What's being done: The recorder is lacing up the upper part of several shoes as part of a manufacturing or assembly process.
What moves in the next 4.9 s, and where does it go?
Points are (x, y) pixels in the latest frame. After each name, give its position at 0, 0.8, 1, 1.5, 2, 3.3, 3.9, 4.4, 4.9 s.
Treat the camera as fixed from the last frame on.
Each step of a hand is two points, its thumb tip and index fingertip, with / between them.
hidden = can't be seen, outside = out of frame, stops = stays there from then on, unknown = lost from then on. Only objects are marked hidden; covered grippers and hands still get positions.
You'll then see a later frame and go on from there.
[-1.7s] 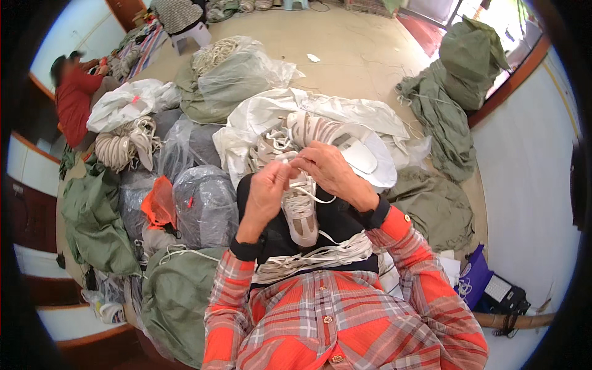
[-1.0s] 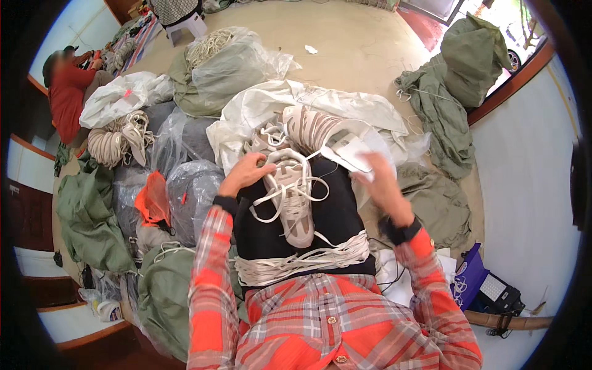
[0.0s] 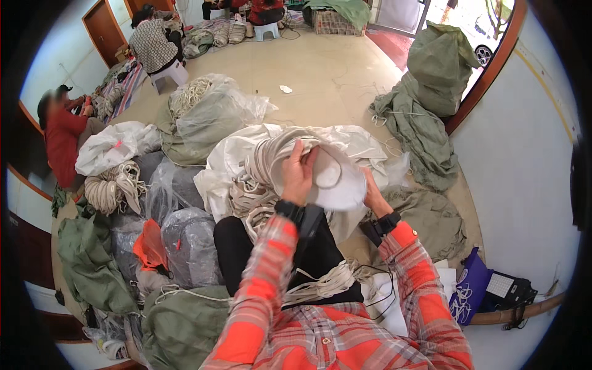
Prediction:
laced beige shoe upper: (253, 205) (253, 205) (253, 205) (253, 181) (245, 186) stops
beige and brown shoe upper: hidden (277, 245) (280, 244) (278, 238) (277, 242) (268, 238) stops
white flat shoelace: hidden hidden hidden hidden hidden hidden (299, 265) (308, 222) (238, 266)
left hand: (300, 144)/(303, 141) (255, 223)/(252, 205) (268, 227)/(269, 214) (259, 195)/(257, 193) (257, 233)/(250, 208) (251, 233)/(244, 224) (253, 241)/(248, 233) (276, 268)/(288, 268) (132, 262)/(133, 265)
right hand: (344, 178)/(340, 171) (282, 224)/(283, 217) (286, 219)/(286, 215) (276, 182)/(280, 181) (279, 209)/(272, 199) (260, 198)/(257, 191) (304, 272)/(310, 266) (342, 194)/(342, 200) (333, 261)/(332, 266)

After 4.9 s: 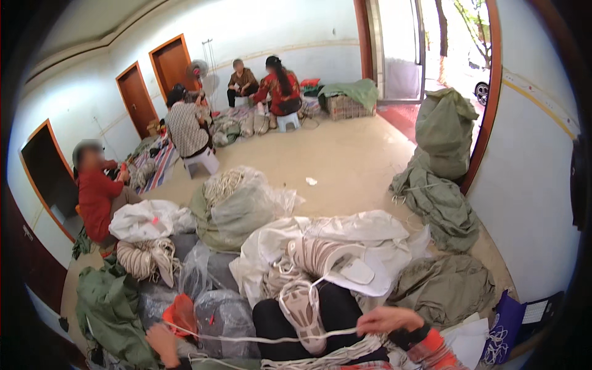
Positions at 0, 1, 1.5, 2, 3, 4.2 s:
white flat shoelace: (273, 339) (278, 336) (279, 338) (318, 357) (308, 325) (308, 327)
left hand: (166, 325)/(166, 327) (181, 321)/(188, 328) (163, 326)/(170, 331) (194, 351)/(196, 356) (299, 328)/(298, 326) (303, 329)/(301, 326)
right hand: (359, 332)/(359, 337) (382, 327)/(382, 330) (413, 313)/(412, 309) (454, 303)/(451, 298) (317, 322)/(318, 320) (317, 324)/(312, 321)

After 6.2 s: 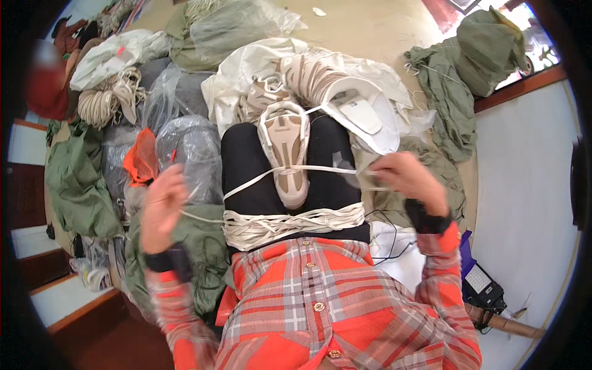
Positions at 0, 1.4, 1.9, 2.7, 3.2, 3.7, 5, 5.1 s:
beige and brown shoe upper: (287, 154) (287, 154) (287, 154) (287, 154) (287, 154) (284, 152) (291, 143) (291, 141)
white flat shoelace: (290, 168) (298, 156) (282, 173) (267, 182) (293, 166) (297, 169) (312, 164) (310, 163)
left hand: (171, 183)/(178, 174) (304, 163)/(293, 138) (220, 145)/(206, 129) (128, 230)/(135, 235) (262, 165)/(259, 161) (295, 174)/(297, 160) (300, 158)/(299, 156) (300, 158)/(299, 155)
right hand: (385, 175)/(381, 171) (311, 158)/(308, 154) (527, 225)/(521, 220) unknown

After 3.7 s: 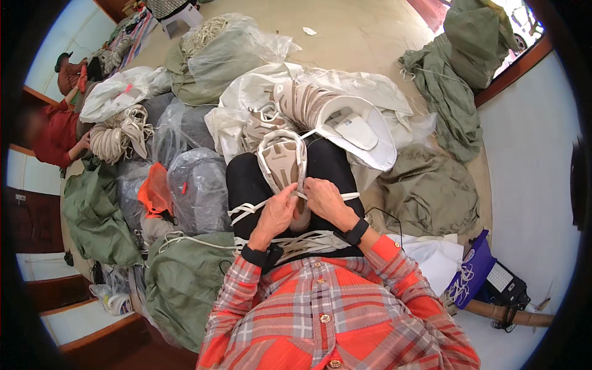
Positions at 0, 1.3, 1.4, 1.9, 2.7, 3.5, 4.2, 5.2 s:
beige and brown shoe upper: (286, 178) (293, 168) (293, 166) (294, 171) (291, 181) (300, 175) (278, 170) (278, 170)
white flat shoelace: (298, 193) (315, 186) (312, 185) (315, 191) (283, 196) (274, 179) (234, 244) (307, 194)
left hand: (296, 198)/(297, 184) (302, 182)/(301, 180) (302, 182)/(301, 179) (305, 191)/(303, 186) (253, 202)/(255, 212) (49, 169)/(53, 161) (225, 252)/(228, 261) (150, 238)/(153, 235)
right hand: (308, 190)/(310, 191) (309, 186)/(314, 186) (309, 187)/(313, 188) (309, 185)/(312, 187) (298, 199)/(308, 197) (290, 175)/(294, 182) (244, 232)/(244, 226) (363, 244)/(356, 239)

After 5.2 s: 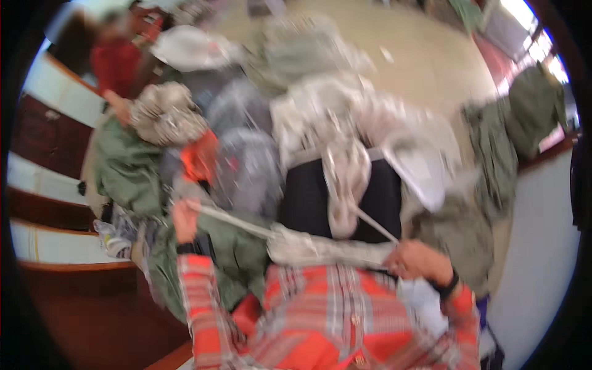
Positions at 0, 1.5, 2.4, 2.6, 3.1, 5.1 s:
white flat shoelace: (357, 212) (340, 213) (346, 217) (346, 211) (349, 212) (350, 204)
left hand: (185, 205)/(188, 203) (335, 206)/(329, 208) (338, 211)/(334, 213) (339, 210)/(336, 211) (343, 205)/(346, 210) (337, 205)/(345, 196)
right hand: (394, 270)/(388, 264) (346, 206)/(344, 210) (344, 204)/(344, 207) (346, 203)/(350, 204) (348, 206)/(353, 209) unknown

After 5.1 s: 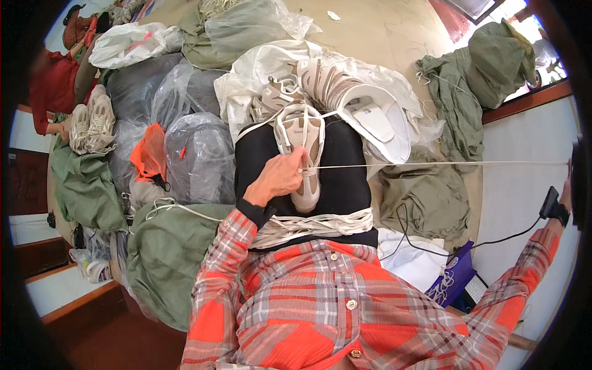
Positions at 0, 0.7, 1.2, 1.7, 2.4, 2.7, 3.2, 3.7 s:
white flat shoelace: (310, 168) (307, 170) (311, 165) (312, 171) (306, 168) (293, 169) (311, 174) (307, 173)
left hand: (295, 171)/(303, 160) (282, 150)/(290, 137) (306, 144)/(295, 148) (314, 152)/(303, 149) (274, 145)/(281, 152) (185, 218)/(173, 219) (309, 161)/(310, 158) (306, 158)/(305, 155)

